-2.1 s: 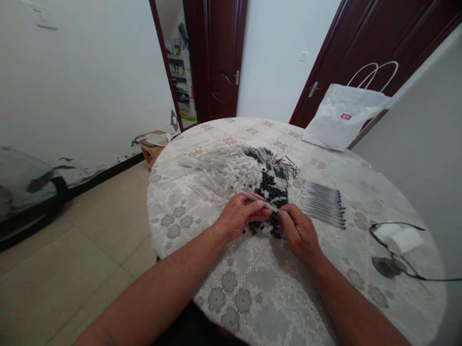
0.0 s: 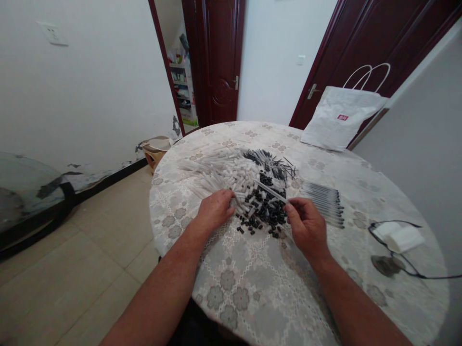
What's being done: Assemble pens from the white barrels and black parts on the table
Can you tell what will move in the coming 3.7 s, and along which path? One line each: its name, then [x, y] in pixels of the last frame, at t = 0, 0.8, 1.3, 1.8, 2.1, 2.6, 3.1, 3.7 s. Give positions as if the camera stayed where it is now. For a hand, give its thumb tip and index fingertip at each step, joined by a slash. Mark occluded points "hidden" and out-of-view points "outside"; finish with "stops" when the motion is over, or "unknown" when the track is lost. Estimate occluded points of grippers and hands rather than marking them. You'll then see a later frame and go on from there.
translucent pen with black end: [274, 192] [270, 195] [269, 196] [264, 195] [261, 198] [257, 200] stops
left hand: [232, 207]/[235, 200] [231, 198]/[232, 199] [234, 208]/[233, 203] [237, 198]/[234, 197] [231, 186]/[234, 184] [237, 190]/[240, 187] [239, 187]/[240, 187] [243, 189]/[244, 190]
right hand: [288, 207]/[288, 204] [284, 208]/[285, 206] [283, 209]/[284, 207] [282, 209]/[283, 207] [280, 211]/[280, 208] [277, 213]/[276, 210] [270, 219]/[265, 212] [272, 210]/[270, 217]

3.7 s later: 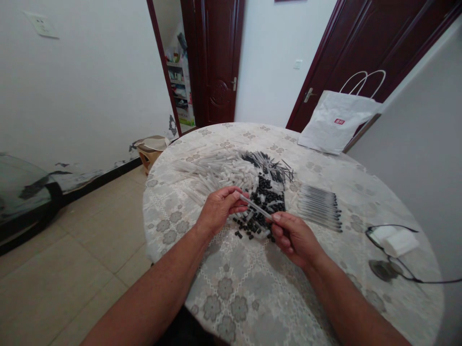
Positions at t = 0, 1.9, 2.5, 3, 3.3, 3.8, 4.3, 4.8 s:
translucent pen with black end: [254, 206] [319, 219] [343, 233] stops
translucent white pen barrel: hidden hidden hidden hidden hidden [211, 206] [212, 207] [219, 198]
left hand: [243, 193]/[244, 193] [202, 193]/[207, 192] [215, 217]/[216, 213] [218, 214]/[216, 208] [216, 215]/[213, 209] [209, 212]/[207, 209] [208, 213]/[210, 214] [210, 208]/[215, 200]
right hand: [273, 215]/[270, 222] [309, 220]/[311, 222] [290, 215]/[293, 218] [291, 211]/[291, 210] [295, 210]/[295, 207] [294, 203]/[295, 201] [289, 186]/[285, 180] [286, 187]/[282, 182]

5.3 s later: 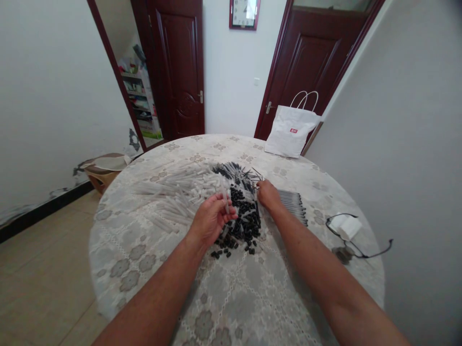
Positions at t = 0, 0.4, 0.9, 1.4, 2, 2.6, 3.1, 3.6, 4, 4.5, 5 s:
translucent white pen barrel: [226, 202] [223, 199] [218, 199] [219, 200] [236, 214] [227, 207] [224, 205] [227, 206] [231, 210] stops
thin pen refill: [258, 183] [257, 187] [240, 208] [241, 212] [251, 222] hidden hidden hidden hidden hidden hidden
small black pen plug: hidden hidden hidden hidden hidden hidden [249, 241] [252, 210] [249, 213] stops
left hand: [230, 201]/[229, 198] [227, 201]/[225, 196] [223, 198]/[218, 199] [225, 199]/[219, 200] [242, 217]/[239, 216] [232, 205]/[230, 207] [230, 205]/[228, 206] [234, 207]/[230, 207] [238, 210]/[234, 209] [241, 212]/[236, 211] [243, 214]/[237, 213]
right hand: [261, 189]/[257, 187] [258, 191]/[257, 192] [249, 221]/[245, 215] [251, 221]/[249, 219] [253, 226]/[256, 225] [262, 241]/[259, 242] [254, 243]/[251, 243] [254, 215]/[253, 211] [251, 218]/[251, 213] [252, 218]/[251, 215] [253, 217]/[251, 220]

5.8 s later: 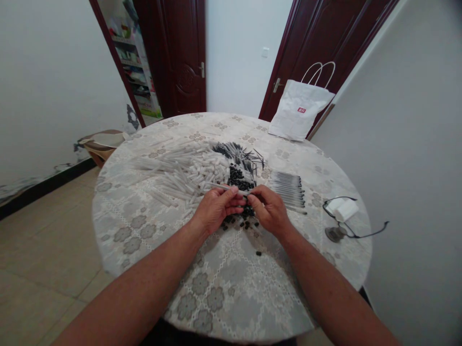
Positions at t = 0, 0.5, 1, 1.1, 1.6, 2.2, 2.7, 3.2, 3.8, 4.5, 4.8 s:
translucent white pen barrel: [230, 189] [249, 172] [250, 172] [249, 172] [244, 182] [234, 189] stops
small black pen plug: [258, 253] [257, 235] [257, 224] stops
left hand: [239, 189]/[236, 193] [267, 256]/[263, 241] [254, 237]/[252, 236] [252, 226]/[249, 226] [242, 195]/[239, 190] [233, 185]/[231, 187] [230, 183]/[227, 190] [233, 186]/[231, 188] [233, 185]/[229, 187] stops
right hand: [250, 198]/[249, 200] [268, 185]/[265, 190] [269, 184]/[267, 188] [268, 184]/[266, 188] [261, 189]/[259, 196] [252, 197]/[250, 199] [251, 198]/[248, 196] [254, 193]/[254, 206] [252, 193]/[251, 196] [251, 196]/[248, 195] [250, 197]/[248, 198]

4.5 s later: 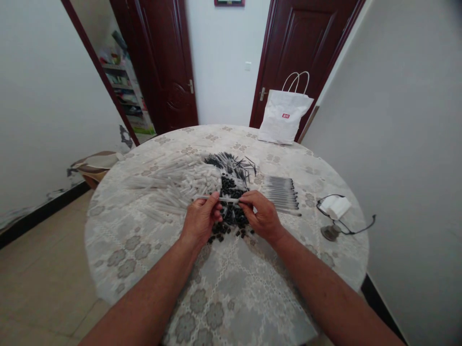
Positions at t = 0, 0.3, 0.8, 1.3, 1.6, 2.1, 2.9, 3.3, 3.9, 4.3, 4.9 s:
translucent white pen barrel: [223, 199] [223, 199] [226, 199] [227, 202] [227, 201] [226, 203] [236, 191] [234, 194] [224, 203] [217, 207] [213, 211]
left hand: [220, 193]/[218, 202] [221, 195]/[219, 199] [224, 197]/[224, 197] [225, 198]/[226, 199] [225, 199]/[226, 200] [226, 199]/[226, 204] [182, 217]/[183, 213] [187, 219]/[188, 214] [186, 211]/[187, 209] [189, 208]/[193, 205] [190, 207]/[196, 209]
right hand: [243, 205]/[239, 204] [241, 205]/[240, 206] [247, 200]/[243, 205] [246, 200]/[245, 214] [245, 201]/[247, 216] [242, 204]/[245, 217] [249, 197]/[248, 200] [247, 200]/[246, 198] [243, 205]/[241, 203] [239, 210]/[237, 206] [234, 218]/[227, 215]

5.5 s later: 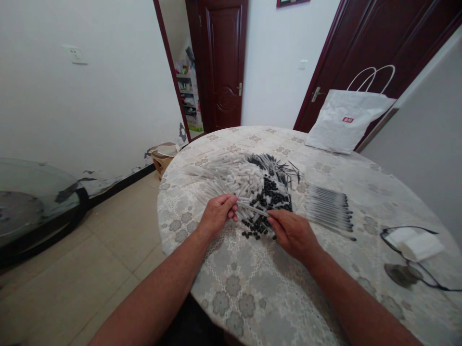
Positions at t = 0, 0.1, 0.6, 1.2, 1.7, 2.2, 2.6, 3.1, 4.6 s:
translucent white pen barrel: [254, 209] [253, 209] [258, 220] [323, 226] [310, 219] hidden hidden hidden hidden
left hand: [239, 198]/[240, 203] [239, 198]/[240, 203] [251, 214]/[254, 214] [242, 203]/[242, 207] [245, 205]/[244, 208] [244, 205]/[242, 207] [243, 204]/[242, 206] [235, 200]/[236, 202] [216, 199]/[219, 196]
right hand: [270, 222]/[264, 216] [270, 221]/[264, 217] [267, 228]/[264, 228] [330, 229]/[326, 227] [312, 220]/[307, 207] [311, 219]/[301, 211] [314, 221]/[304, 211] [313, 223]/[304, 212] [293, 197]/[295, 203]

